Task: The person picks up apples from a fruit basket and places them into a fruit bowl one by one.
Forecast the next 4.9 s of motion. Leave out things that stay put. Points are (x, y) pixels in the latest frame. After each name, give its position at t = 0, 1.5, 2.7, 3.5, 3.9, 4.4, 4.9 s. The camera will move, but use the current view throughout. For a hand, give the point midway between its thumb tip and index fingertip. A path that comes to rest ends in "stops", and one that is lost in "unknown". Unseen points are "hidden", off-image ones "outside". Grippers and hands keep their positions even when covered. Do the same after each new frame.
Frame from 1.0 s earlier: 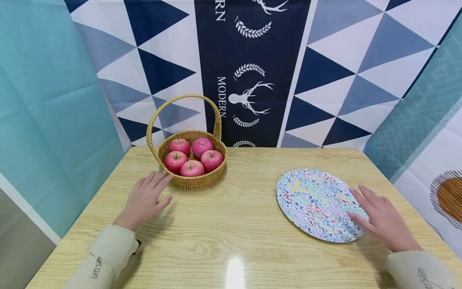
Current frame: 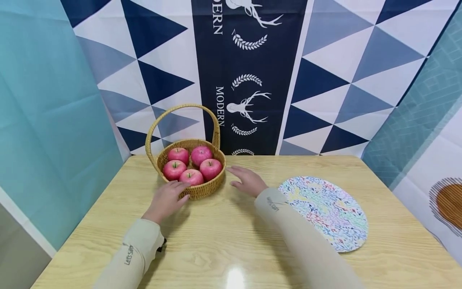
wicker basket with handle: (191, 171) (214, 194) (226, 206) stops
red apple: (191, 178) (218, 208) (228, 221) stops
red apple: (210, 169) (239, 194) (251, 201) stops
red apple: (174, 170) (196, 196) (205, 207) stops
left hand: (197, 190) (223, 224) (194, 164) stops
right hand: (236, 175) (254, 213) (262, 199) (231, 206) (227, 218) stops

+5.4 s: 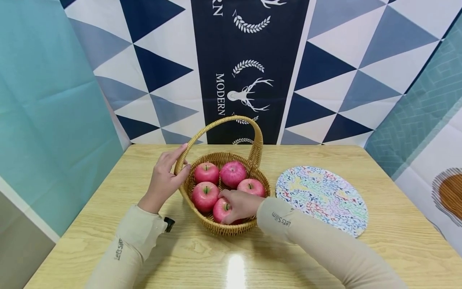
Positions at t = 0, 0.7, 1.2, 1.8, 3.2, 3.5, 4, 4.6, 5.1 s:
red apple: (227, 210) (226, 210) (230, 207) (236, 192) (277, 183) (285, 185) (299, 183) (326, 175) (343, 171)
right hand: (228, 211) (229, 211) (231, 207) (237, 190) (278, 182) (287, 185) (301, 183) (328, 172) (346, 166)

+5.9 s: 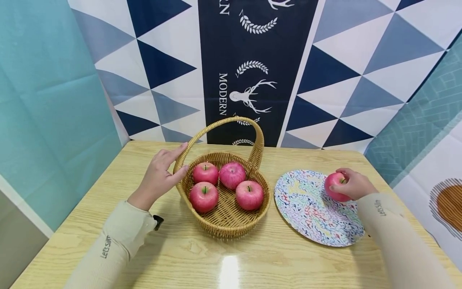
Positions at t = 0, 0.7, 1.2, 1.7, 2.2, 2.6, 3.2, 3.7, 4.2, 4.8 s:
right hand: (341, 181) (335, 183) (336, 183) (336, 176) (329, 166) (319, 165) (294, 171) (278, 172) (260, 185) (250, 194)

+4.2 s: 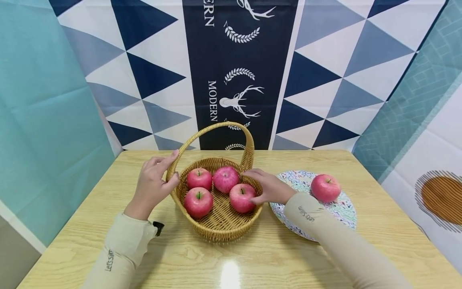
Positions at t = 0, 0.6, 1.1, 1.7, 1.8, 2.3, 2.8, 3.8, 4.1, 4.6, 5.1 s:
red apple: (243, 198) (241, 198) (241, 199) (239, 200) (239, 200) (237, 203) (233, 206) (242, 191) (243, 183) (245, 176) (248, 174)
right hand: (253, 187) (243, 196) (243, 203) (243, 202) (243, 203) (242, 206) (238, 208) (245, 193) (246, 184) (248, 179) (252, 176)

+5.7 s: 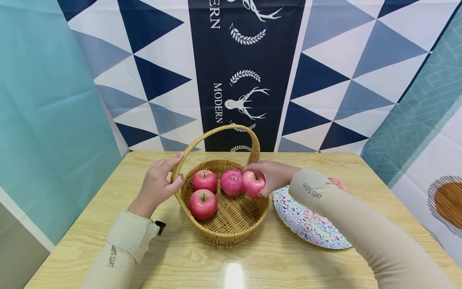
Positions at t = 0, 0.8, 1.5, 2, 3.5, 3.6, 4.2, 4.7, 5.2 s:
red apple: (255, 183) (265, 182) (278, 179) (288, 176) (298, 170) (297, 170) (292, 178) (293, 180) (293, 182)
right hand: (258, 183) (268, 183) (282, 180) (292, 176) (303, 165) (302, 165) (298, 174) stops

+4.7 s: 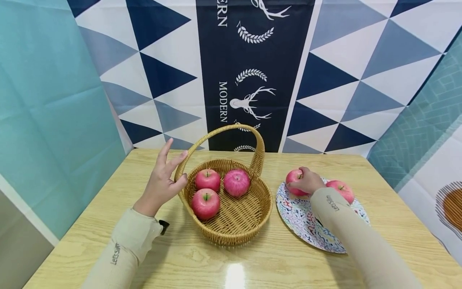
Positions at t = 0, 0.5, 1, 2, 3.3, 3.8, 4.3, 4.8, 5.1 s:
right hand: (302, 177) (302, 176) (294, 167) (258, 174) (218, 185) (205, 183) (207, 193) (207, 201) (207, 206)

